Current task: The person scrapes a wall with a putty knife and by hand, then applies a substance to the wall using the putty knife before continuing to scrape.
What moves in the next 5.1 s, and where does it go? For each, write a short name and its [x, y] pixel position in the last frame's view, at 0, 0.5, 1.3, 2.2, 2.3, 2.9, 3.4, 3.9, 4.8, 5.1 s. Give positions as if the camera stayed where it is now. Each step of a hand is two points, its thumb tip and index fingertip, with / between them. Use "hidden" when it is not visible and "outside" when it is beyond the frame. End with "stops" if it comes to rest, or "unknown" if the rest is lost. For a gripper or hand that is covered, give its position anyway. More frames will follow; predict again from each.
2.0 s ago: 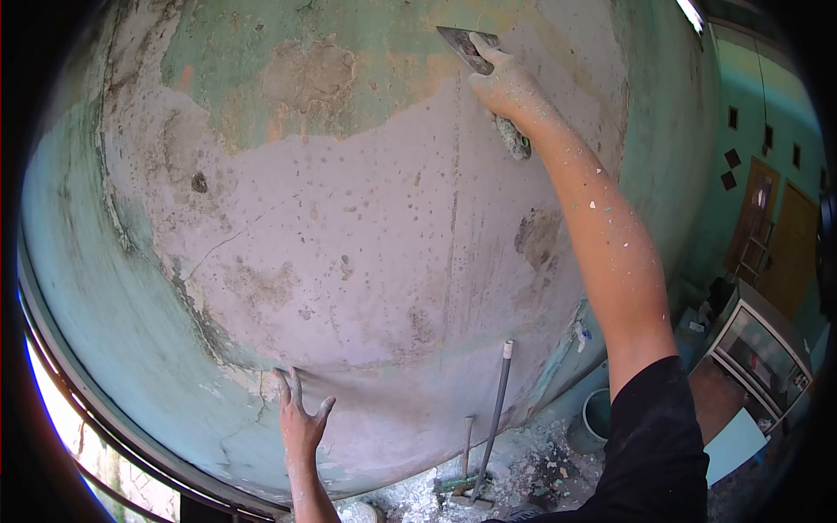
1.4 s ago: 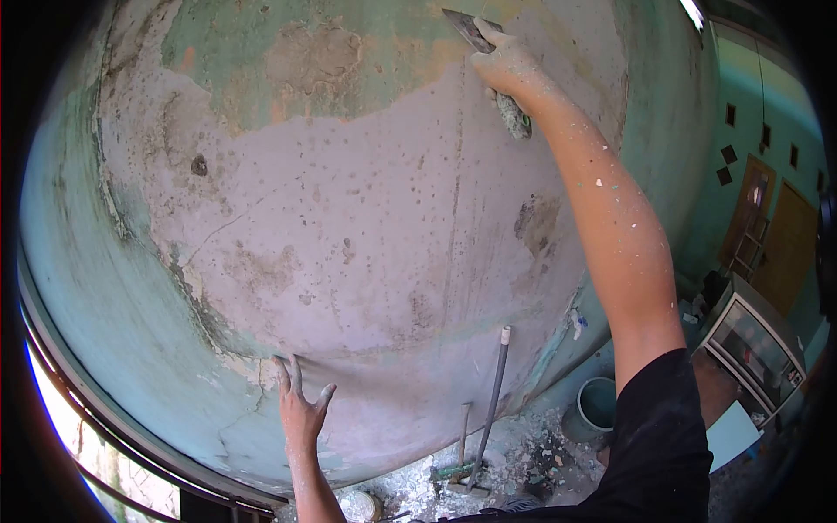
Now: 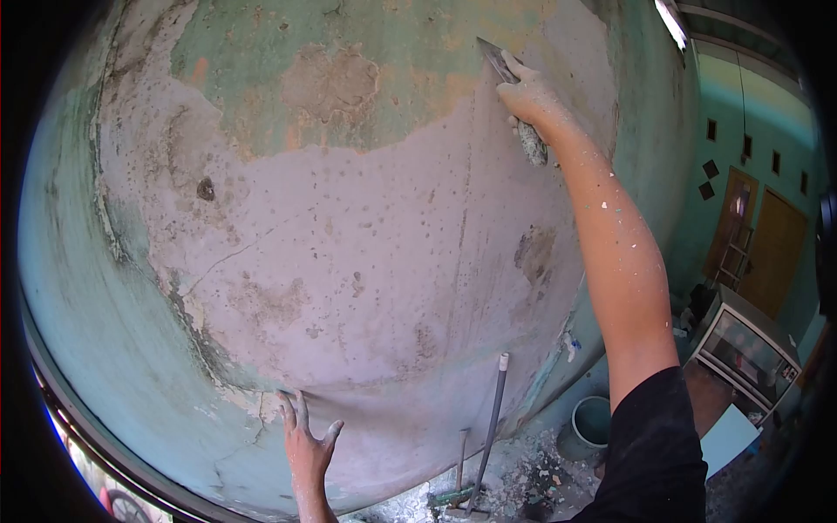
metal putty knife: [506, 72] [497, 74] [486, 71] [477, 63] [477, 62] [492, 61] [483, 71] [471, 58] [497, 44] [512, 86]
right hand: [507, 94]/[506, 60] [500, 90]/[496, 53] [487, 88]/[488, 47] [465, 88]/[483, 49] [470, 87]/[492, 46] [484, 82]/[494, 50] [485, 85]/[489, 46] [460, 80]/[482, 53] [489, 63]/[497, 43] [525, 100]/[517, 62]

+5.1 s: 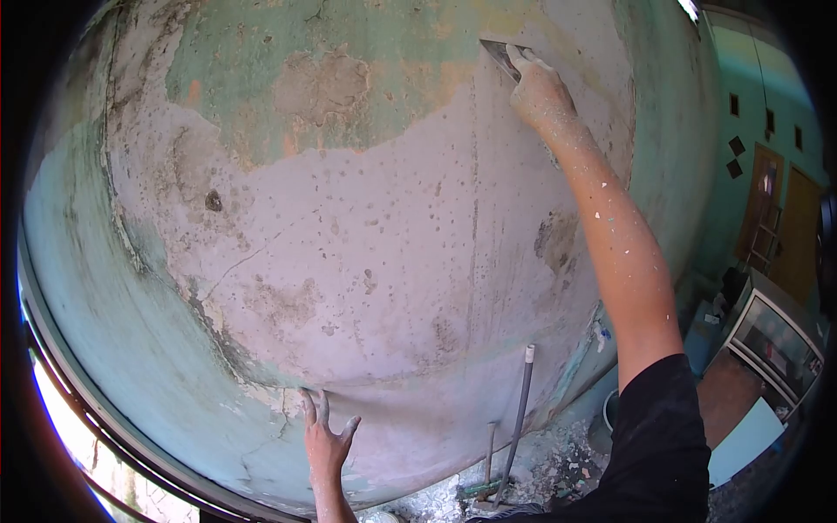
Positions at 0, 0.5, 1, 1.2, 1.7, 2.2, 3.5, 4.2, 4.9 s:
metal putty knife: [514, 68] [514, 51] [513, 57] [511, 56] [505, 55] stops
right hand: [529, 81]/[516, 43] [524, 64]/[513, 29] [525, 69]/[511, 33] [516, 66]/[507, 31] [516, 71]/[508, 34] [505, 64]/[505, 38] [511, 62]/[501, 28] stops

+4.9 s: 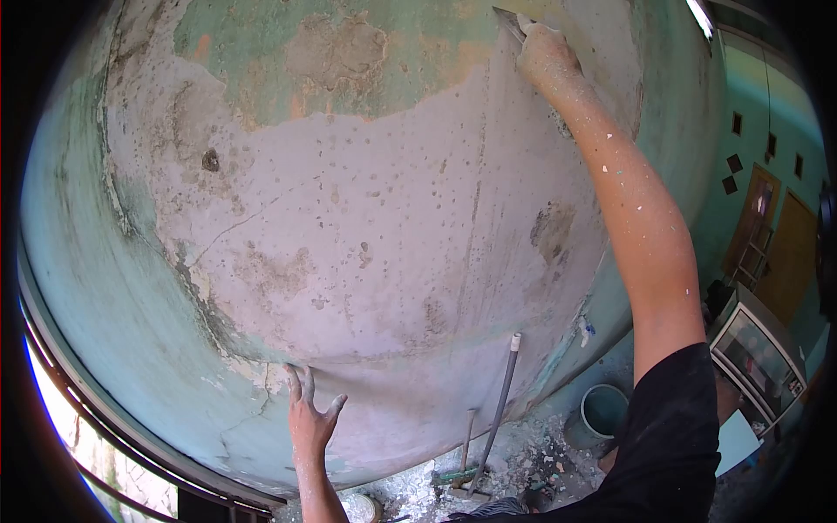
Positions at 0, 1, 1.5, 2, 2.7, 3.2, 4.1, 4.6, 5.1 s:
metal putty knife: [523, 37] [522, 34] [520, 35] [518, 22] [486, 70] [472, 72] [470, 104] [458, 75] [530, 63]
right hand: [528, 51]/[520, 16] [529, 48]/[519, 13] [532, 49]/[519, 11] [531, 38]/[521, 9] [499, 89]/[486, 49] [491, 91]/[470, 50] [484, 128]/[470, 86] [471, 101]/[460, 55] [553, 94]/[535, 53]

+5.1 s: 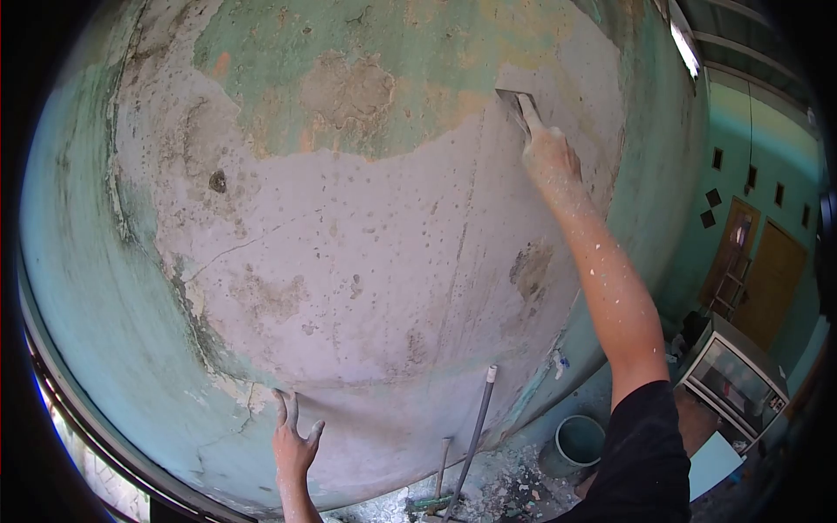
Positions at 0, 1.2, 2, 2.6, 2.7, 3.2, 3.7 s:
metal putty knife: [522, 114] [521, 89] [519, 82] [521, 78] [520, 78] [524, 85] [521, 94]
left hand: [323, 429]/[292, 395] [330, 81]/[343, 39] [354, 22]/outside [363, 28]/[358, 0] [366, 32]/[359, 4] [364, 35]/[357, 4] [365, 35]/[353, 3]
right hand: [540, 145]/[527, 104] [535, 103]/[530, 73] [531, 93]/[530, 68] [530, 91]/[533, 68] [533, 96]/[535, 72] [541, 101]/[536, 76] [535, 112]/[534, 86]

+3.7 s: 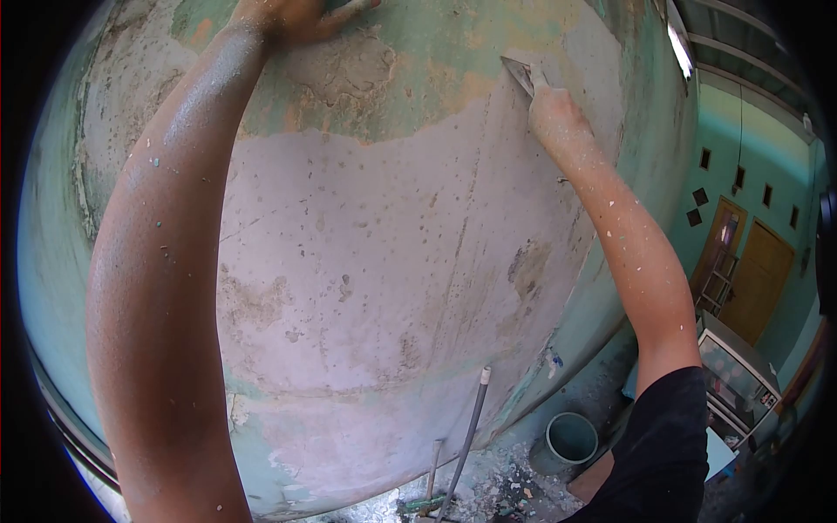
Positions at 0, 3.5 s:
metal putty knife: [528, 81] [406, 515]
left hand: [367, 2]/outside [143, 74]/[144, 19]
right hand: [544, 100]/[542, 73] outside/[415, 517]

